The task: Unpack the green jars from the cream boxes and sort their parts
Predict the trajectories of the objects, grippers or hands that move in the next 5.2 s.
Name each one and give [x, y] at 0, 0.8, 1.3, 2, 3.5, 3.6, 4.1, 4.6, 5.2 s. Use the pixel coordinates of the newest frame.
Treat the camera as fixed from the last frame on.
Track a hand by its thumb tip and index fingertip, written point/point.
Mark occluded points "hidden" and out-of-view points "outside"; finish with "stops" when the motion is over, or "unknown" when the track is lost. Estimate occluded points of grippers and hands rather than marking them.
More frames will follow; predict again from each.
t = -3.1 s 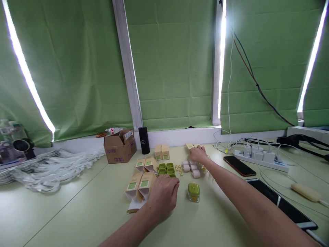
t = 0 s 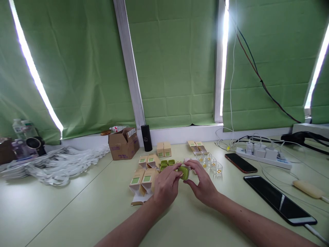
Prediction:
green jar lid: [183, 172] [170, 163] [171, 165] [172, 165] [184, 168] [185, 168] [186, 176] [187, 169] [184, 168]
clear jar body: [187, 172] [188, 163] [211, 159] [208, 171] hidden hidden hidden hidden hidden
white inner jar cup: hidden [175, 164] [177, 165] [177, 165] [189, 168] [190, 167] [186, 172] [183, 172] [184, 174]
left hand: [177, 175]/[183, 177] [168, 160]/[166, 164] [171, 161]/[168, 166] [173, 163]/[170, 167] [174, 164]/[176, 168] [172, 163]/[174, 168] [181, 169]/[181, 165] [183, 178]/[186, 167] [185, 175]/[185, 168]
right hand: [187, 179]/[184, 165] [193, 168]/[191, 163] [208, 158]/[206, 161] [214, 169]/[210, 172] [186, 178]/[184, 164] [188, 175]/[185, 164] [190, 178]/[185, 173] [188, 174]/[186, 163] [185, 172]/[181, 165]

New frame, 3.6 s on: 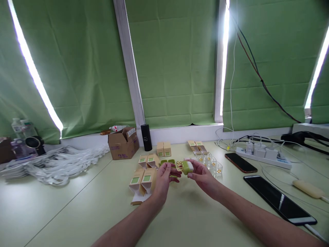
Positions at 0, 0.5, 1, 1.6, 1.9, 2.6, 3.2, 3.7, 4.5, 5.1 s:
green jar lid: [185, 167] [186, 176] [187, 169] [184, 168] [185, 169] [186, 172] [187, 166] [188, 165] [198, 155] [196, 156]
white inner jar cup: [190, 167] [186, 172] [183, 172] [184, 173] [185, 174] [182, 172] [172, 160] [170, 159] [191, 168] [192, 169]
left hand: [172, 162]/[174, 167] [181, 169]/[180, 164] [183, 177]/[186, 166] [185, 174]/[185, 167] [186, 177]/[187, 169] [181, 176]/[185, 167] [170, 160]/[171, 157] [168, 159]/[167, 155] [190, 169]/[191, 171] [192, 171]/[191, 168]
right hand: [188, 175]/[185, 164] [190, 178]/[184, 172] [188, 174]/[186, 163] [185, 172]/[181, 165] [188, 173]/[180, 166] [188, 178]/[182, 165] [190, 171]/[188, 163] [190, 169]/[189, 162] [198, 157]/[199, 152] [197, 159]/[198, 153]

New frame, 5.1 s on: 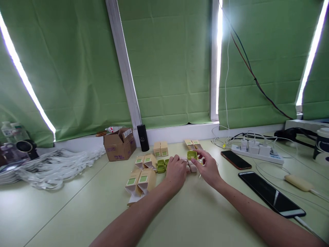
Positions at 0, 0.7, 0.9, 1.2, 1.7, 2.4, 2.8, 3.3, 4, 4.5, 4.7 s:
green jar lid: [192, 155] [182, 167] [179, 166] [178, 167] [182, 169] [182, 172] [181, 173] [181, 171] [179, 171] [179, 174] [180, 175]
left hand: [188, 170]/[187, 168] [175, 172]/[179, 164] [174, 173]/[176, 165] [173, 170]/[176, 170] [175, 173]/[174, 164] [176, 174]/[178, 171] [174, 174]/[177, 175] [175, 174]/[175, 164] [178, 178]/[177, 165] [178, 179]/[179, 169] [178, 179]/[180, 170]
right hand: [192, 158]/[193, 152] [184, 171]/[183, 160] [184, 172]/[183, 163] [181, 177]/[183, 164] [184, 177]/[184, 166] [183, 178]/[181, 167] [181, 181]/[180, 169] [182, 177]/[179, 166] [184, 176]/[179, 166] [185, 175]/[177, 173] [186, 174]/[179, 176]

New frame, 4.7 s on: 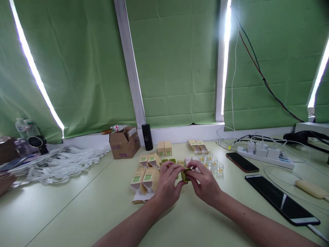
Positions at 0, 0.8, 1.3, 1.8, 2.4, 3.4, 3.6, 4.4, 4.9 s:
green jar lid: [185, 175] [186, 175] [185, 174] [185, 173] [171, 162] [169, 161] [168, 160] [163, 152] [165, 170]
small gold ring: hidden [187, 174] [186, 174] [186, 174] [188, 170] [180, 166] [183, 169] stops
left hand: [183, 179]/[185, 169] [183, 177]/[185, 169] [181, 177]/[184, 168] [180, 176]/[183, 166] [170, 167]/[169, 156] [167, 163]/[167, 162] [168, 159]/[169, 163] [163, 157]/[163, 159] [162, 173]/[163, 179]
right hand: [192, 174]/[184, 176] [191, 172]/[189, 180] [191, 173]/[189, 180] [191, 173]/[189, 180] [191, 168]/[189, 173] [183, 165]/[181, 168] [185, 161]/[183, 164] [185, 191]/[182, 192] [184, 190]/[179, 189]

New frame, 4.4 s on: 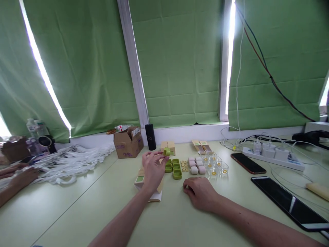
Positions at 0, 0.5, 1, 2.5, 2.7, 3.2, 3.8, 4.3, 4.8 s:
green jar lid: [167, 152] [169, 169] [170, 175] stops
cream box with green label: [164, 147] [164, 147] [164, 147] [164, 147] [164, 147] [164, 147] [169, 146] [172, 145] [190, 162]
left hand: [167, 156]/[166, 159] [166, 173]/[167, 178] [166, 178]/[166, 183] [167, 178]/[167, 182] [168, 171]/[169, 175] [166, 154]/[169, 151] [171, 153]/[172, 148] [174, 149]/[174, 144] [184, 161]/[181, 155]
right hand: [189, 191]/[186, 192] [188, 190]/[183, 189] [187, 190]/[180, 185] [186, 189]/[184, 189] [187, 190]/[182, 188] [188, 191]/[183, 190] [188, 190]/[182, 189] [188, 190]/[182, 186] [195, 164]/[195, 153]

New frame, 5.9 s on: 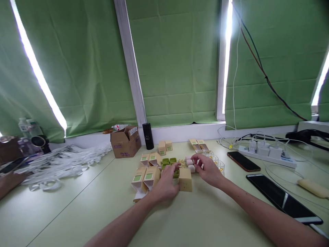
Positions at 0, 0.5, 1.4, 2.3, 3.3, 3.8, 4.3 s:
cream box with green label: [185, 180] [184, 171] [179, 169] [185, 168] [178, 167] [181, 168] [182, 167]
left hand: [181, 186]/[180, 166] [185, 181]/[182, 168] [178, 175]/[182, 169] [180, 176]/[182, 169] [179, 174]/[178, 157] [179, 174]/[181, 158] [179, 175]/[184, 162]
right hand: [197, 165]/[192, 161] [191, 165]/[190, 160] [190, 179]/[185, 162] [194, 164]/[192, 156] [195, 168]/[189, 165] [191, 168]/[187, 168] [187, 166]/[189, 170]

